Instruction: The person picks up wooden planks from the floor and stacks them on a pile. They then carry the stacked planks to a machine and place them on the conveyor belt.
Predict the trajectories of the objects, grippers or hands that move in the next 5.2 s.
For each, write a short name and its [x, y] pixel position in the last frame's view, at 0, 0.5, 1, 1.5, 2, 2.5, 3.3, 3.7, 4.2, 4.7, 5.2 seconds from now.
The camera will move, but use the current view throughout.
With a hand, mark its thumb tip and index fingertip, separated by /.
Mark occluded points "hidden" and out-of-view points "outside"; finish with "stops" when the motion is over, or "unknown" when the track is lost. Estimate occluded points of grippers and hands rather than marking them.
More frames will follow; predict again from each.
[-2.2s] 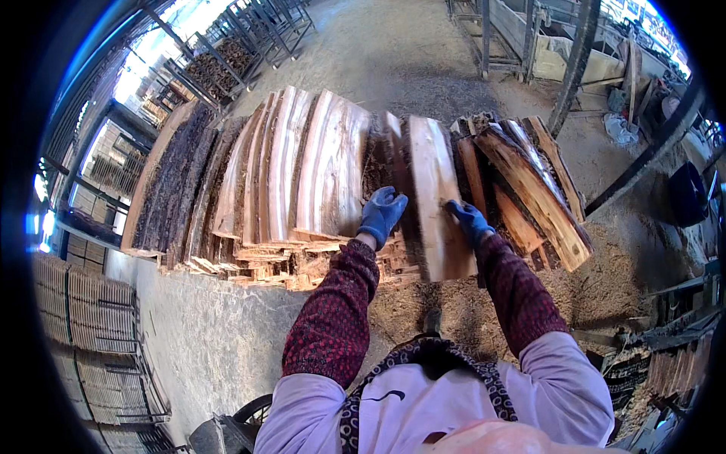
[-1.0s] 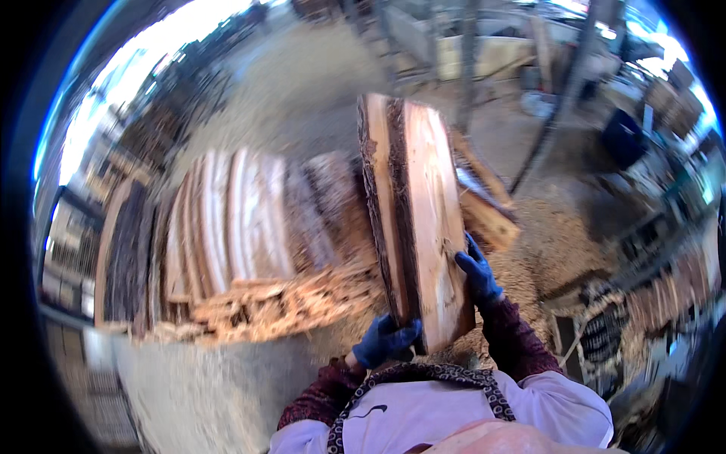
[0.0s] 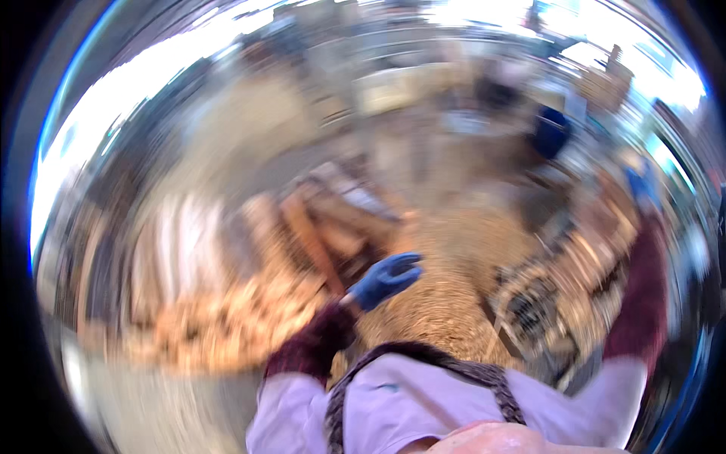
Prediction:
small bundle of pale bark-edged planks: [613, 187] hidden hidden hidden hidden [636, 197] hidden hidden hidden hidden hidden
thick bundle of wide pale planks: [179, 250] [179, 250] [181, 255] [231, 225] [251, 271] [375, 233] [654, 179] [644, 185] stops
bundle of dark bark-covered slabs: [338, 216] [338, 216] [338, 216] [338, 216] [338, 216] [338, 216] [338, 216] [338, 216] [338, 216] [335, 171] [352, 171]
left hand: [414, 274]/[419, 260] [193, 304]/[181, 304] [151, 296]/[145, 285] [235, 248]/[219, 234] [241, 296]/[249, 291] [339, 289]/[341, 255] [645, 207]/[664, 172] [445, 310]/[449, 295] [334, 279]/[337, 282] [355, 245]/[366, 253] [344, 236]/[363, 239]
right hand: [631, 162]/[635, 151] [271, 256]/[263, 250] [227, 243]/[226, 238] [269, 208]/[259, 214] [278, 248]/[277, 253] [415, 275]/[451, 239] [672, 182]/[681, 205] [642, 245]/[639, 230] [419, 212]/[424, 200] [421, 209]/[423, 217] [419, 226]/[413, 234]

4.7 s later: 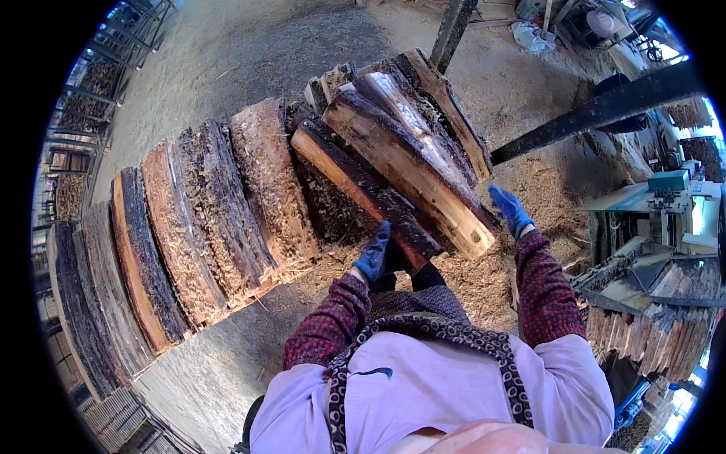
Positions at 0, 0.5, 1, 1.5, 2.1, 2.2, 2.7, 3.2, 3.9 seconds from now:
bundle of dark bark-covered slabs: [397, 176] [412, 159] [407, 171] [397, 234] [419, 293] [451, 297] [562, 432] [549, 403] [488, 410]
left hand: [388, 227]/[398, 229] [371, 208]/[395, 205] [375, 225]/[392, 215] [362, 266]/[381, 258] [382, 277]/[389, 272] [408, 287]/[410, 273] [500, 376]/[517, 346] [523, 358]/[538, 348] [500, 375]/[511, 376]
right hand: [490, 189]/[484, 190] [473, 195]/[460, 197] [470, 194]/[452, 192] [460, 244]/[432, 250] [453, 300]/[442, 293] [477, 313]/[466, 303] [498, 410]/[500, 395] [472, 401]/[485, 401] [436, 391]/[449, 389]

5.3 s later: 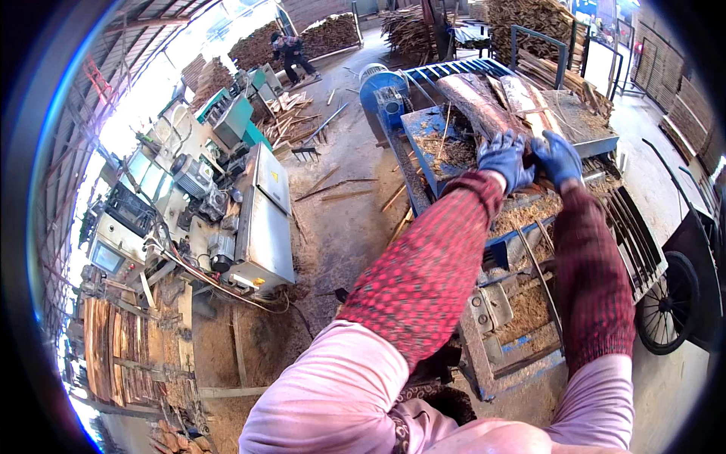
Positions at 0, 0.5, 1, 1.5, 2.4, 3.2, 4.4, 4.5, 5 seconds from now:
thick bundle of wide pale planks: [96, 346] [96, 346] [96, 346] [96, 346] [96, 346] [56, 214] [64, 210] stops
bundle of dark bark-covered slabs: [499, 113] [528, 80] stops
left hand: [536, 172]/[522, 135] [521, 266]/[508, 258] [541, 209]/[532, 202] [533, 215]/[524, 208] [292, 342]/[287, 325] [80, 261]/[71, 237] [72, 239]/[67, 213] [70, 239]/[66, 213] [67, 241]/[60, 221]
right hand: [535, 139]/[546, 131] [566, 321]/[561, 326] [536, 252]/[527, 258] [534, 295]/[526, 300] [415, 352]/[412, 350] [117, 248]/[118, 253] [81, 194]/[82, 205] [81, 193]/[82, 204] [76, 212]/[83, 214]

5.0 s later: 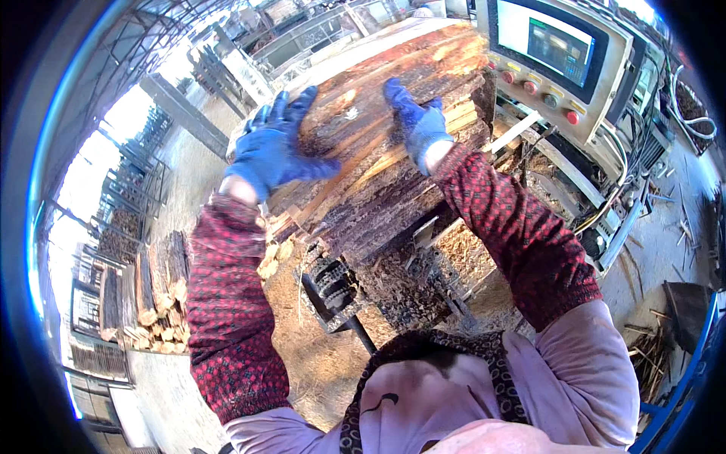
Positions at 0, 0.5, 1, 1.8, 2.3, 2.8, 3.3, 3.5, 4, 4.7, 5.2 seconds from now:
thick bundle of wide pale planks: [369, 102] [360, 99] [345, 108] [341, 95] [380, 79] stops
left hand: [334, 164]/[319, 89] [341, 160]/[321, 85] [364, 184]/[336, 135] [365, 149]/[357, 85] [427, 136]/[448, 83] [551, 418]/[562, 410] outside unknown
right hand: [395, 95]/[404, 95] [392, 117]/[407, 66] [373, 114]/[390, 59] [535, 390]/[539, 385] outside outside outside outside unknown

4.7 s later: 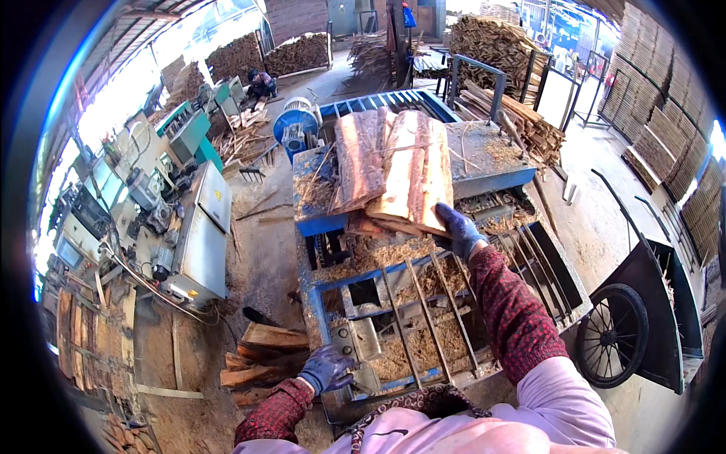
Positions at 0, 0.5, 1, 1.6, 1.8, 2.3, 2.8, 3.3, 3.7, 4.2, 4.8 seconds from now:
narrow yellowish bark-edged plank: [434, 176] [515, 264] [507, 289] [471, 251] [460, 235] [432, 110] [432, 110] hidden hidden hidden hidden
pale bark-edged plank: [399, 165] [399, 165] [399, 165] [406, 169] [399, 163] [459, 246] [482, 281] [466, 256] [434, 118] [434, 118] hidden
dark slab with orange stripe: hidden hidden hidden hidden hidden [405, 180] [405, 180] [415, 174] [467, 224] [498, 284] [480, 251]
left hand: [348, 377]/[349, 365] [494, 375]/[468, 334] [506, 357]/[494, 323] [450, 247]/[433, 205] [426, 222]/[404, 182] [495, 333]/[489, 295] [505, 349]/[503, 314] [442, 258]/[442, 218] [483, 321]/[487, 285] [501, 354]/[503, 318] [420, 237]/[422, 208]
right hand: [439, 205]/[431, 213] [522, 320]/[516, 319] [523, 322]/[513, 324] [486, 289]/[482, 270] [474, 266]/[475, 245] [480, 288]/[470, 282] [510, 303]/[505, 308] [491, 293]/[488, 272] [485, 271]/[474, 263] [509, 308]/[500, 308] [490, 276]/[490, 255]

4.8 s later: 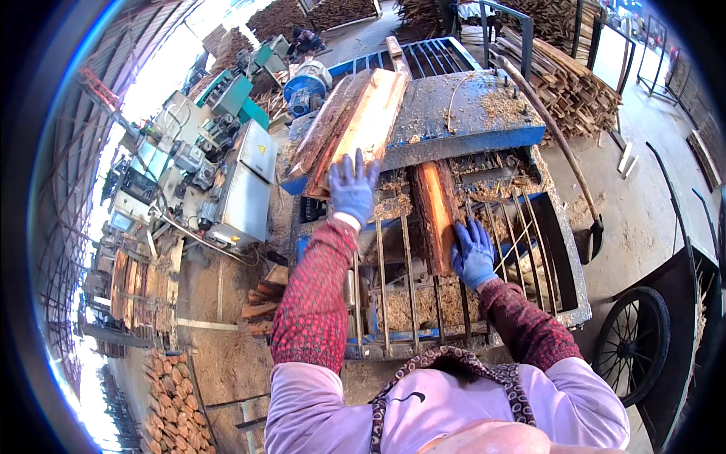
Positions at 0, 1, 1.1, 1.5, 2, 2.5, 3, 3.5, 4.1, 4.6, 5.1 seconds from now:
dark slab with orange stripe: [437, 216] [427, 64] [427, 64] hidden hidden hidden hidden hidden hidden hidden hidden
pale-faced plank with reddish bark: [372, 123] [460, 263] [452, 256] [434, 208] [407, 69] [407, 69] [407, 69] hidden hidden hidden hidden
dark slab with orange stripe: hidden [339, 138] [339, 138] [322, 117] [355, 151] [440, 290] [424, 247] [408, 203] [406, 73] stops
rough orange-brown slab: hidden [353, 138] [353, 138] [353, 138] [353, 138] [353, 138] [353, 138] [356, 136] [421, 275] [422, 236] [409, 199]
left hand: [378, 194]/[382, 164] [453, 337]/[439, 295] [451, 333]/[439, 293] [336, 148]/[316, 134] [410, 231]/[410, 212] [442, 355]/[435, 319] [428, 320]/[429, 287] [341, 201]/[343, 166] [432, 358]/[430, 322] [428, 322]/[429, 293] [339, 173]/[322, 144]
right hand: [459, 246]/[463, 222] [471, 310]/[476, 287] [467, 312]/[473, 282] [459, 251]/[469, 227] [434, 215]/[417, 219] [445, 313]/[446, 323] [436, 310]/[447, 282] [423, 244]/[436, 219] [436, 303]/[436, 317] [437, 303]/[439, 277] [412, 239]/[421, 214]

